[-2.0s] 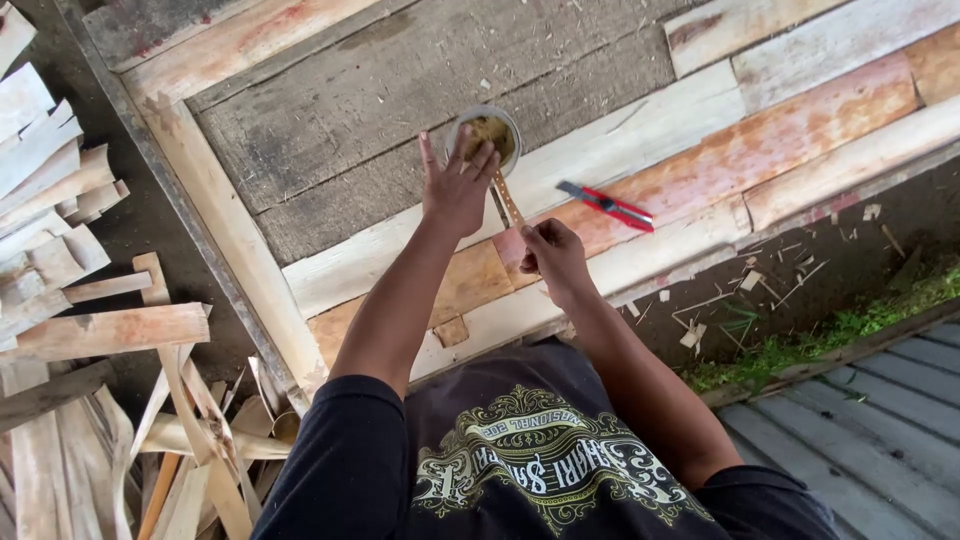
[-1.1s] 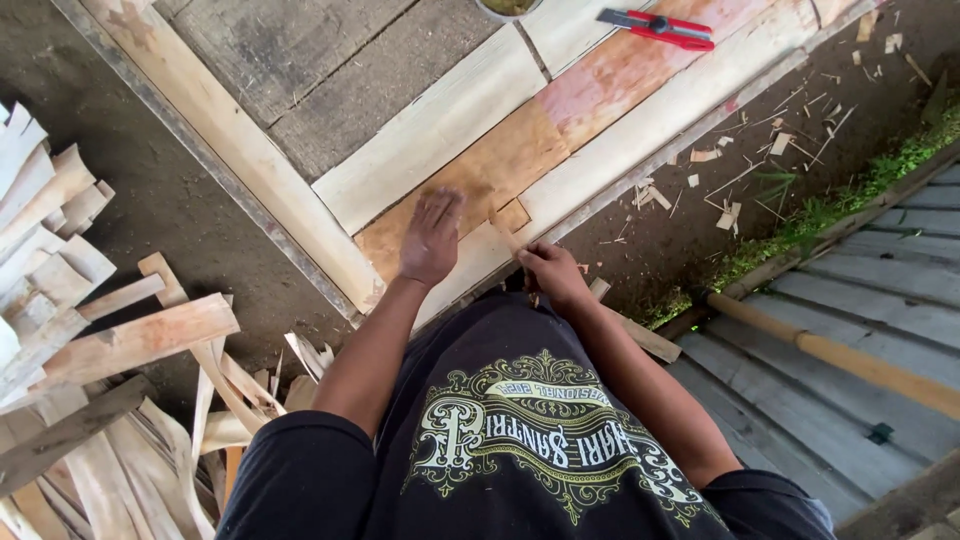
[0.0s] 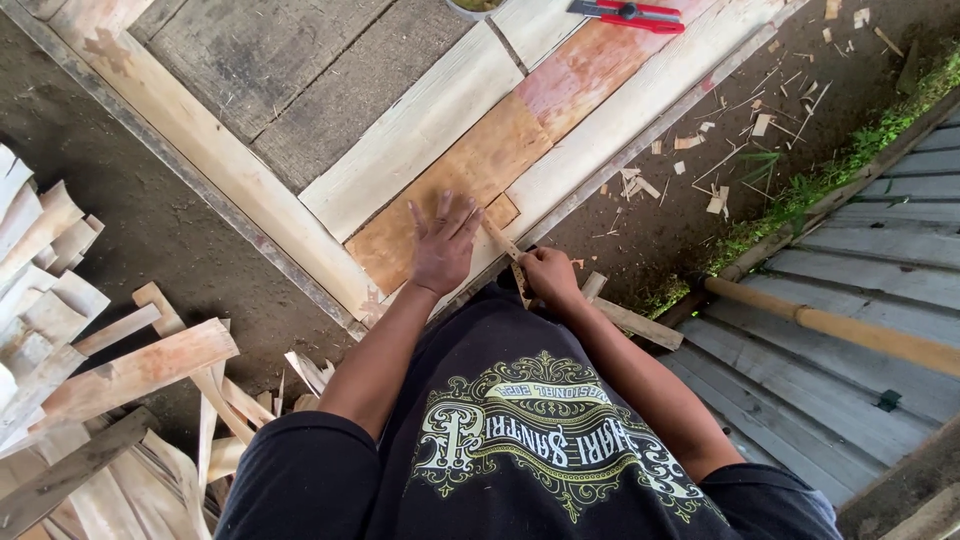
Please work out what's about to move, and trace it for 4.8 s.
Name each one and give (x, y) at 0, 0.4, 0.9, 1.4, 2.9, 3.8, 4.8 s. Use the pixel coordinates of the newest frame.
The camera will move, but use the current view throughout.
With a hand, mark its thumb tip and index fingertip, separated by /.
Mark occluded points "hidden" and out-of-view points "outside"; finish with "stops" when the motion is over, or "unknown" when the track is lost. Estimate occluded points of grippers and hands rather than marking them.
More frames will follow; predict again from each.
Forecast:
thin tan strip of veneer tape: (506, 245) (511, 247) (516, 263) (518, 271) (516, 207) (525, 202) (518, 47)
left hand: (474, 234)/(484, 208) (503, 258)/(504, 222) (499, 290)/(504, 232) (493, 299)/(503, 235) (478, 242)/(478, 221) (472, 224)/(472, 202) (488, 18)/(476, 17)
right hand: (523, 255)/(518, 271) (524, 254)/(520, 269) (520, 248)/(519, 264) (524, 242)/(527, 250) (512, 232)/(528, 209) (523, 225)/(535, 210) (526, 55)/(532, 76)

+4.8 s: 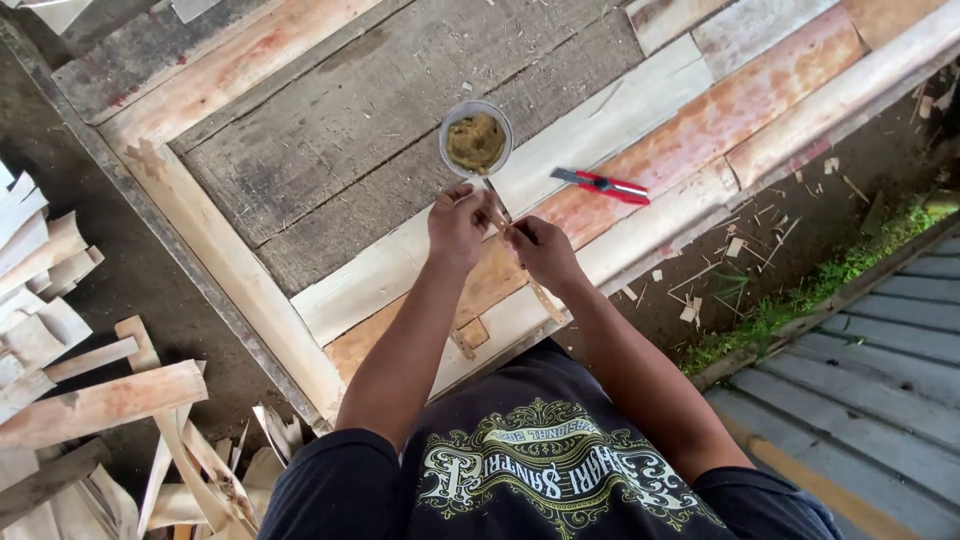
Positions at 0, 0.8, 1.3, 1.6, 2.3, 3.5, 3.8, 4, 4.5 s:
thin tan strip of veneer tape: (502, 219) (486, 134) (491, 140) (496, 147) (516, 172) (497, 342) (501, 346) stops
left hand: (480, 192)/(470, 189) (464, 130)/(449, 116) (465, 104)/(460, 106) (492, 130)/(484, 105) (506, 188)/(499, 139) (468, 329)/(483, 312) (490, 355)/(497, 330) (488, 362)/(494, 332) (485, 392)/(500, 340)
right hand: (508, 229)/(511, 243) (498, 142)/(498, 147) (511, 162)/(515, 177) (511, 161)/(512, 177) (531, 189)/(532, 206) (513, 358)/(512, 374) (512, 360)/(513, 372) stops

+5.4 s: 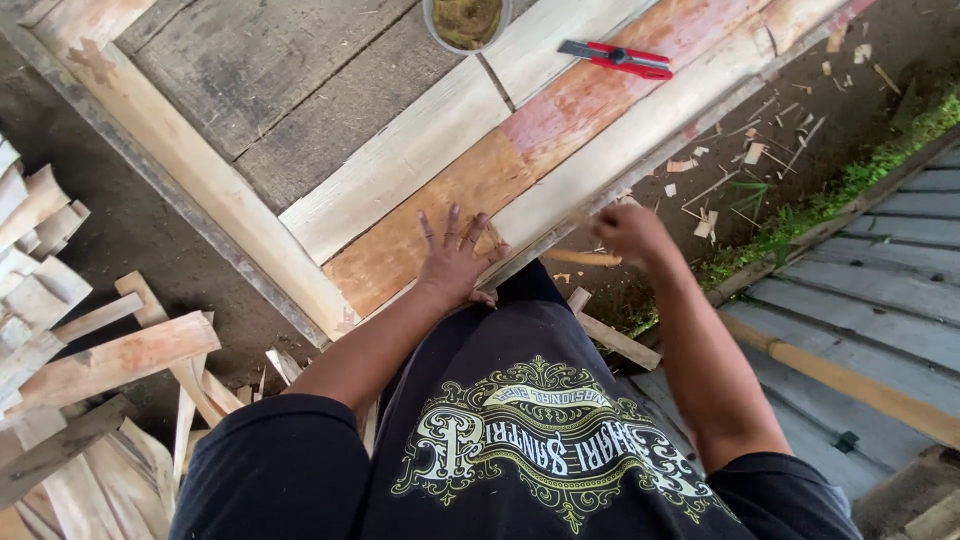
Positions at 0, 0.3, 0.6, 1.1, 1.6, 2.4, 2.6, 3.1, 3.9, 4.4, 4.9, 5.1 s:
thin tan strip of veneer tape: (585, 258) (541, 201) (513, 212) (518, 216) (518, 217) (519, 215) (531, 208) (537, 165) (542, 168) (423, 206) stops
left hand: (491, 304)/(507, 247) (487, 311)/(510, 252) (476, 309)/(496, 254) (489, 222)/(465, 165) (487, 212)/(468, 159) (495, 225)/(467, 163) (495, 226)/(466, 163) (497, 229)/(468, 169) (471, 214)/(443, 165) (340, 297)/(323, 287) (352, 296)/(331, 283) (348, 304)/(324, 285)
right hand: (591, 237)/(595, 241) (531, 237)/(549, 222) (509, 242)/(528, 219) (515, 242)/(530, 219) (513, 246)/(530, 219) (518, 238)/(529, 219) (529, 229)/(538, 216) (534, 185)/(546, 176) (540, 186)/(549, 177) (426, 236)/(435, 208) stops

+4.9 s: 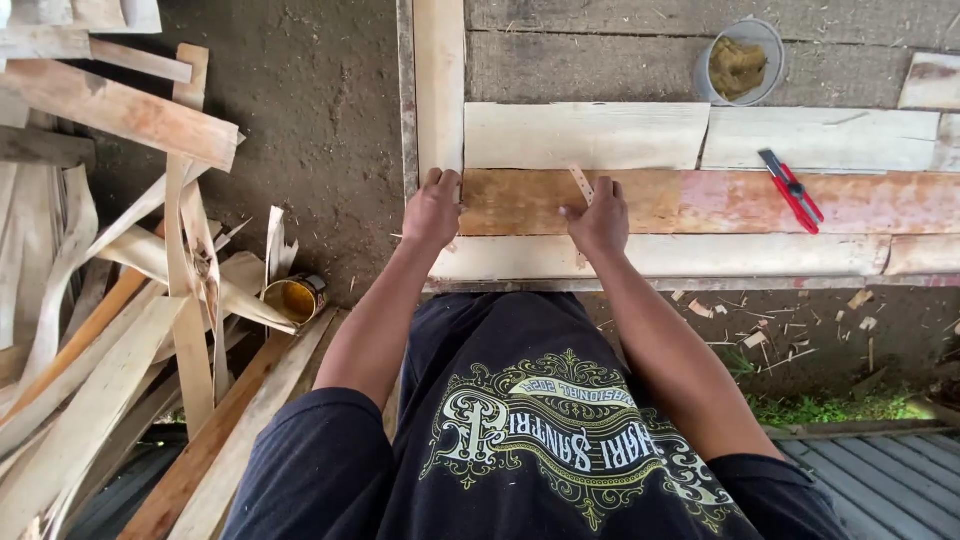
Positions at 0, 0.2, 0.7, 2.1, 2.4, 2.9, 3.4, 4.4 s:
thin tan strip of veneer tape: (582, 185) (582, 184) (629, 201) (785, 223) (780, 219) (775, 216) (753, 224) (751, 102)
left hand: (462, 210)/(457, 187) (464, 213)/(461, 183) (474, 211)/(463, 170) (674, 226)/(679, 189) (672, 226)/(680, 189) (670, 224)/(676, 192) (688, 210)/(688, 187) (788, 3)/outside
right hand: (561, 212)/(590, 192) (563, 213)/(590, 193) (613, 222)/(628, 214) (765, 237)/(790, 217) (765, 235)/(786, 215) (758, 230)/(785, 213) (757, 227)/(757, 217) (741, 139)/(724, 158)

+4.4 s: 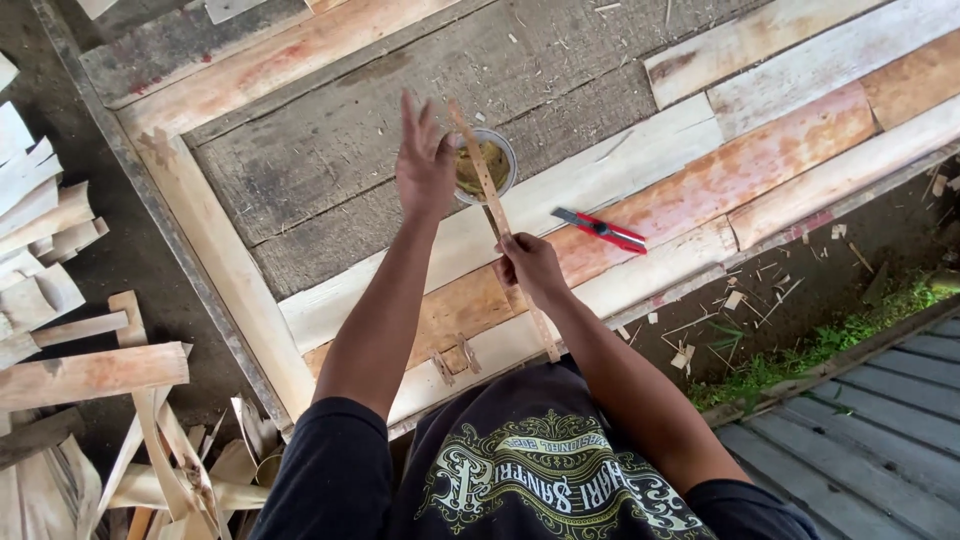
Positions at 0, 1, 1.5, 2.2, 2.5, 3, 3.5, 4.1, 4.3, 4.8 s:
thin tan strip of veneer tape: (494, 202) (511, 210) (519, 270) (511, 302) (512, 302) (511, 304) (510, 303) (514, 310) (515, 310) (520, 317)
left hand: (451, 139)/(399, 87) (489, 233)/(497, 175) (487, 248)/(500, 174) (445, 249)/(440, 262) (472, 270)/(473, 237) (487, 282)/(474, 243) (482, 279)/(473, 243) (488, 291)/(494, 260) (487, 297)/(495, 265) (496, 303)/(505, 268)
right hand: (503, 234)/(499, 256) (513, 221)/(508, 237) (542, 310)/(538, 333) (538, 354)/(530, 370) (537, 356)/(531, 371) (538, 357)/(532, 373) (537, 355)/(531, 371) (541, 362)/(534, 377) stops

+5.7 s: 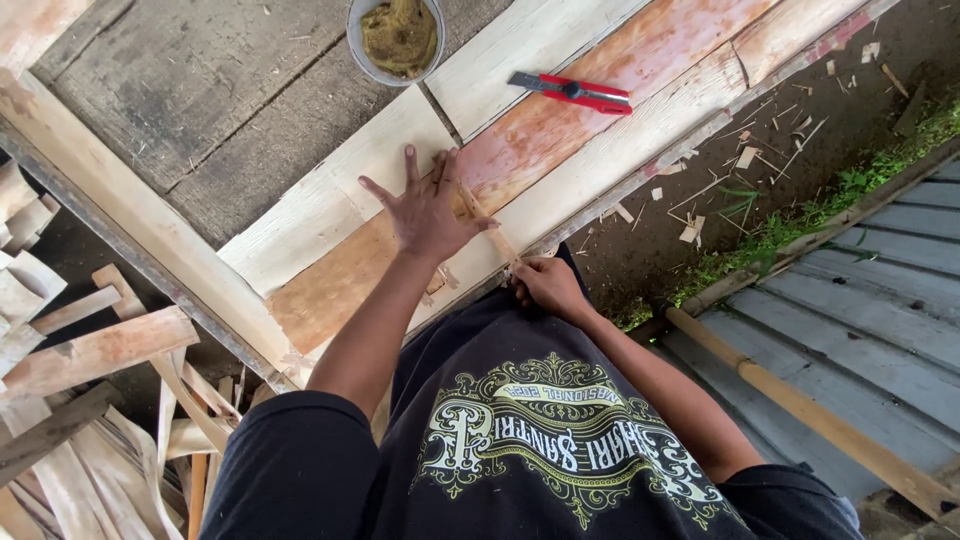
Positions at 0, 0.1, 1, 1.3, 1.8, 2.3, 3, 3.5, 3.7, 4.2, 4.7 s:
thin tan strip of veneer tape: (495, 234) (496, 233) (511, 247) (597, 198) (480, 164) (471, 155) (440, 119) (444, 114) stops
left hand: (497, 217)/(454, 150) (503, 218)/(451, 148) (497, 223)/(458, 156) (499, 226)/(457, 156) (492, 230)/(455, 157) (493, 226)/(444, 151) (488, 229)/(421, 153) (482, 223)/(418, 148) (479, 224)/(419, 152) (401, 201)/(339, 158) (388, 190)/(334, 151)
right hand: (517, 266)/(513, 282) (516, 265)/(512, 280) (524, 262)/(523, 276) (597, 224)/(595, 238) (495, 214)/(500, 176) (482, 189)/(495, 164) (455, 163)/(467, 140) (449, 154)/(466, 135) (449, 144)/(472, 132) (447, 150)/(471, 137) (434, 151)/(472, 129)

